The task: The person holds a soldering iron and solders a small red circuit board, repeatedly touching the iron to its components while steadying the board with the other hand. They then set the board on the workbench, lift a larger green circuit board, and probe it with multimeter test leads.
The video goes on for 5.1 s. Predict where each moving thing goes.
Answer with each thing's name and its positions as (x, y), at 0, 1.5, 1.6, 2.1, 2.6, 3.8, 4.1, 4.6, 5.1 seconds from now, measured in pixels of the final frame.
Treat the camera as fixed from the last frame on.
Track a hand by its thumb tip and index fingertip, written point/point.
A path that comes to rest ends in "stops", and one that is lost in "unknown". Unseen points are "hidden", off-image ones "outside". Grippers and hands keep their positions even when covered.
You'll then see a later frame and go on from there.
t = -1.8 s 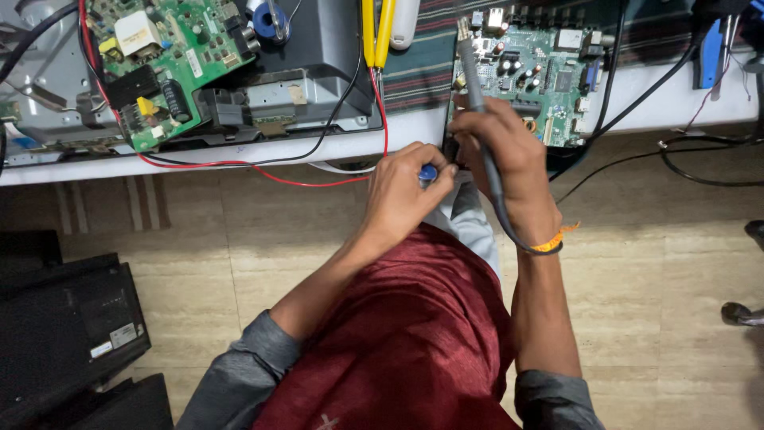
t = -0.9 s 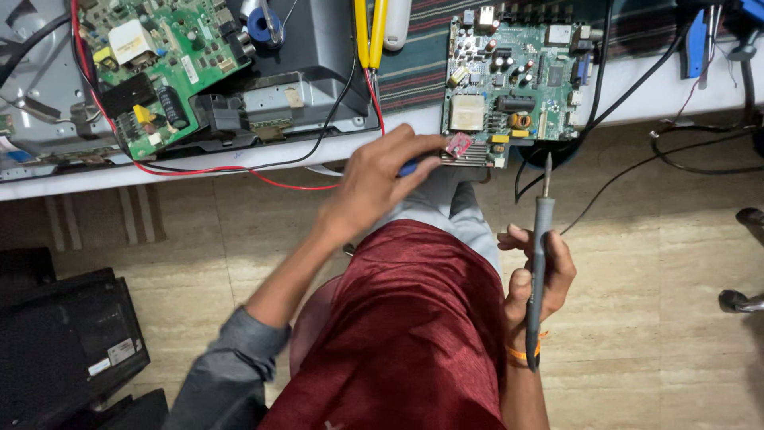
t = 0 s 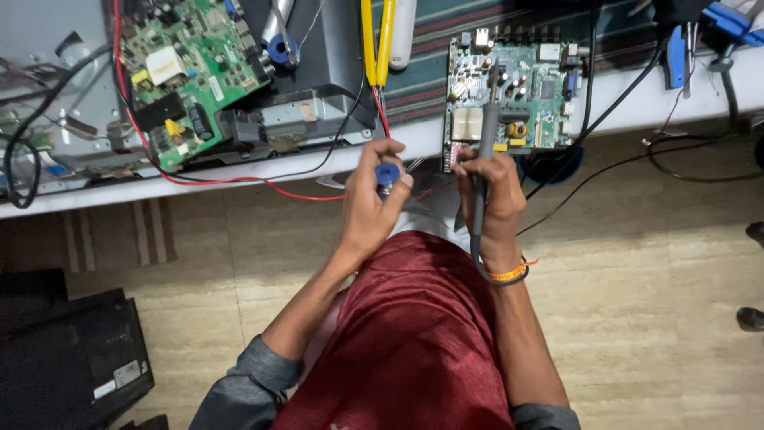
gray soldering iron: (485, 155) (494, 159) (494, 159) (508, 251) (496, 254) (500, 251) stops
blue solder wire spool: (387, 176) (415, 102) stops
left hand: (409, 178)/(398, 149) (456, 184)/(452, 179) (456, 185)/(452, 178) (457, 192)/(450, 187) stops
right hand: (457, 166)/(472, 163) (468, 167)/(482, 167) (469, 169)/(483, 167) (494, 251)/(516, 233) (483, 254)/(496, 240) (490, 250)/(500, 232) (490, 249)/(502, 232) (494, 252)/(508, 236) (489, 249)/(500, 232)

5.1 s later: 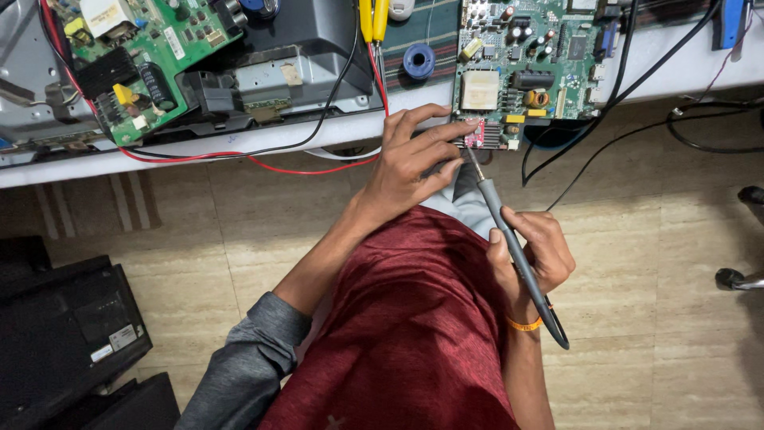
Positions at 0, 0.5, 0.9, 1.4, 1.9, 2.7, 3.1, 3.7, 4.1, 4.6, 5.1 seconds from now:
gray soldering iron: (507, 231) (522, 236) (530, 237) (535, 237) (536, 236) (523, 161) (518, 151) (529, 158) (532, 161) (542, 159) (540, 166)
small red circuit board: (475, 133) (476, 133) (475, 133) (475, 132) (475, 132) (473, 127) (472, 130) (472, 131) (464, 144) (478, 168) (480, 182)
left hand: (459, 168)/(451, 160) (461, 167)/(452, 161) (458, 168)/(451, 160) (459, 166)/(452, 160) (460, 167)/(451, 160) (458, 163)/(454, 154) (458, 165)/(454, 156) (464, 182)/(461, 161) (453, 168)/(452, 154) (439, 177)/(442, 167) (441, 179)/(446, 164)
right hand: (494, 228)/(507, 210) (511, 237)/(526, 218) (521, 238)/(538, 220) (526, 238)/(541, 221) (527, 238)/(542, 223) (478, 166)/(508, 161) (471, 159)/(501, 152) (479, 165)/(514, 164) (480, 171)/(516, 167) (492, 177)/(537, 159) (484, 191)/(523, 169)

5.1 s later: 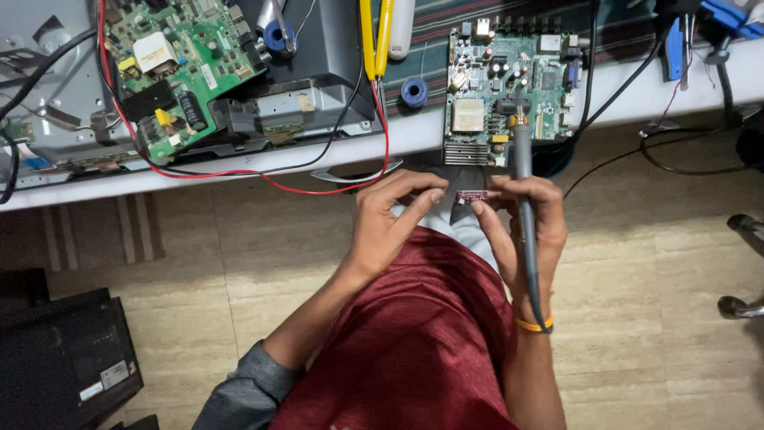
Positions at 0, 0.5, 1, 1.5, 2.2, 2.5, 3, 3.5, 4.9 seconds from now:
gray soldering iron: (524, 182) (526, 179) (526, 186) (526, 188) (552, 215) (556, 225) (535, 241) (533, 240) (529, 263)
small red circuit board: (472, 197) (466, 201) (466, 207) (465, 207) (482, 227) (484, 237) (475, 242) (473, 243) (475, 248)
left hand: (436, 195)/(440, 181) (448, 199)/(458, 188) (446, 200)/(452, 195) (443, 201)/(446, 200) (456, 233)/(462, 226) (464, 241)/(468, 232) (461, 234)/(463, 227) (459, 234)/(460, 230) (455, 242)/(455, 240)
right hand: (476, 205)/(509, 184) (476, 204)/(512, 177) (476, 204)/(514, 184) (476, 204)/(516, 183) (492, 227)/(542, 213) (501, 230)/(552, 217) (493, 248)/(529, 230) (487, 245)/(524, 227) (470, 259)/(513, 275)

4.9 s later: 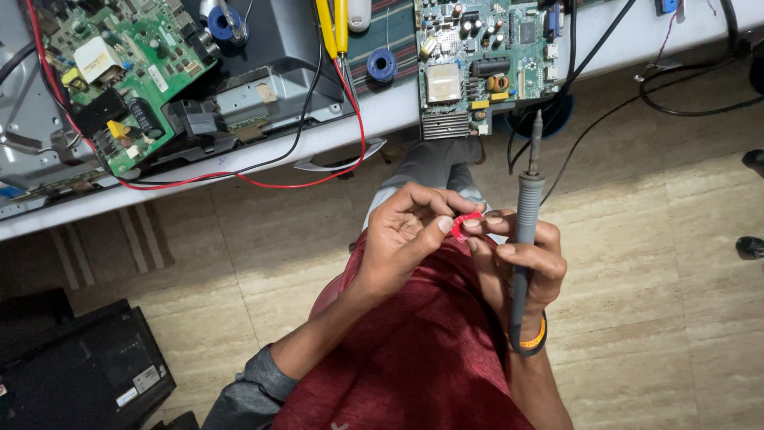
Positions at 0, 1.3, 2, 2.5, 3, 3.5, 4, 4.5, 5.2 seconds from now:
gray soldering iron: (525, 233) (511, 172) (498, 158) (492, 154) (482, 145) (493, 154) (495, 185) (499, 144) (507, 137)
small red circuit board: (467, 225) (453, 188) (453, 159) (451, 157) (443, 150) (432, 124) (431, 125) (449, 140) (459, 138)
left hand: (444, 220)/(445, 218) (438, 189)/(435, 184) (432, 166)/(432, 157) (438, 162)/(433, 157) (433, 154)/(424, 149) (421, 123)/(411, 122) (416, 126)/(410, 121) (433, 138)/(426, 134) (422, 136)/(423, 130)
right hand: (465, 235)/(509, 248) (463, 189)/(493, 169) (460, 168)/(487, 156) (458, 162)/(480, 154) (451, 156)/(471, 146) (463, 166)/(483, 156) (482, 192)/(501, 160) (449, 159)/(478, 142) (458, 151)/(489, 138)

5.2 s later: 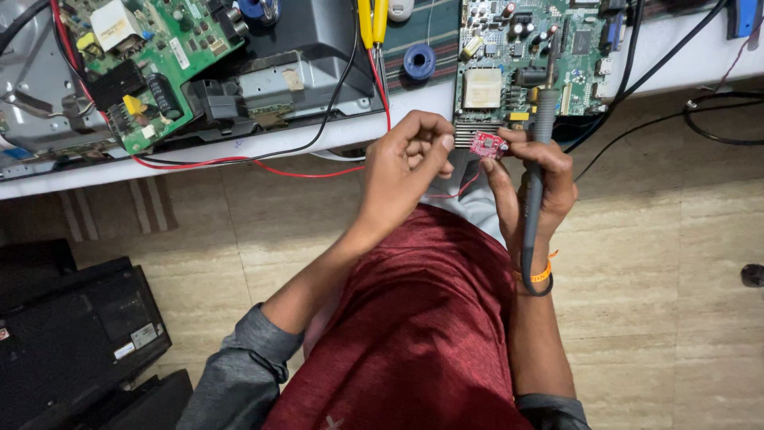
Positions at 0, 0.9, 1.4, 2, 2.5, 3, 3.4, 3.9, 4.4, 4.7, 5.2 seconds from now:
gray soldering iron: (540, 150) (525, 160) (516, 171) (535, 169) (532, 182) (535, 185) (549, 192) (547, 197) (554, 208) (557, 211) (551, 210)
small red circuit board: (488, 146) (475, 161) (468, 171) (484, 173) (480, 182) (483, 179) (486, 180) (490, 184) (493, 193) (499, 200) (492, 185)
left hand: (450, 140)/(451, 133) (456, 163)/(458, 146) (455, 157)/(457, 154) (463, 173)/(468, 153) (463, 180)/(465, 171) (466, 181)/(465, 171) (466, 186)/(467, 174) (466, 188)/(472, 179) (473, 210)/(470, 200) (480, 215)/(478, 210) (472, 203)/(467, 190)
right hand: (485, 158)/(520, 150) (471, 176)/(503, 157) (469, 185)/(496, 166) (487, 175)/(521, 153) (500, 184)/(516, 163) (485, 197)/(520, 174) (495, 198)/(541, 178) (500, 199)/(539, 182) (501, 200)/(547, 190) (506, 199)/(548, 195) (509, 205)/(541, 201)

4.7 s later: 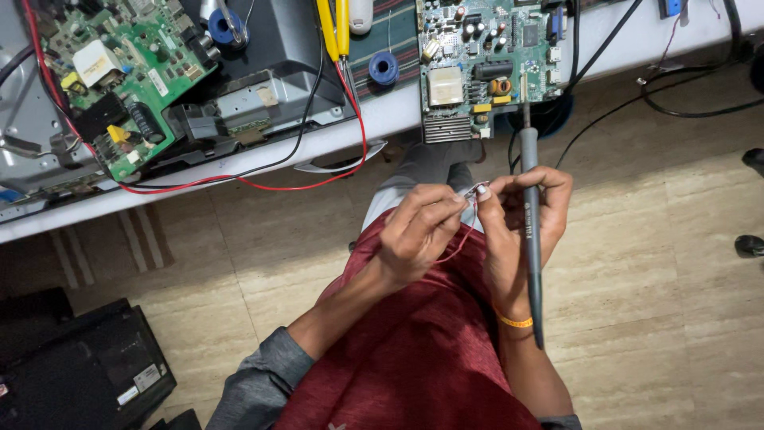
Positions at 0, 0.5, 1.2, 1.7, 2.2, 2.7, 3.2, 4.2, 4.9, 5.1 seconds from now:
gray soldering iron: (531, 193) (525, 193) (543, 184) (533, 185) (546, 203) (532, 180) (506, 135) (500, 116) (495, 109) (513, 116)
small red circuit board: (476, 190) (467, 176) (486, 166) (476, 171) (488, 190) (475, 169) (450, 133) (445, 123) (441, 118) (439, 120)
left hand: (461, 207)/(457, 201) (452, 196)/(445, 184) (454, 181)/(458, 163) (458, 186)/(457, 171) (465, 203)/(463, 191) (451, 178)/(459, 167) (432, 142)/(438, 137) (441, 146)/(434, 125) (441, 143)/(434, 133) (436, 144)/(429, 135)
right hand: (483, 189)/(521, 179) (486, 193)/(515, 185) (493, 179)/(532, 168) (485, 179)/(521, 165) (494, 203)/(534, 199) (483, 179)/(521, 170) (464, 137)/(491, 130) (460, 122)/(486, 120) (457, 113)/(481, 101) (480, 120)/(493, 124)

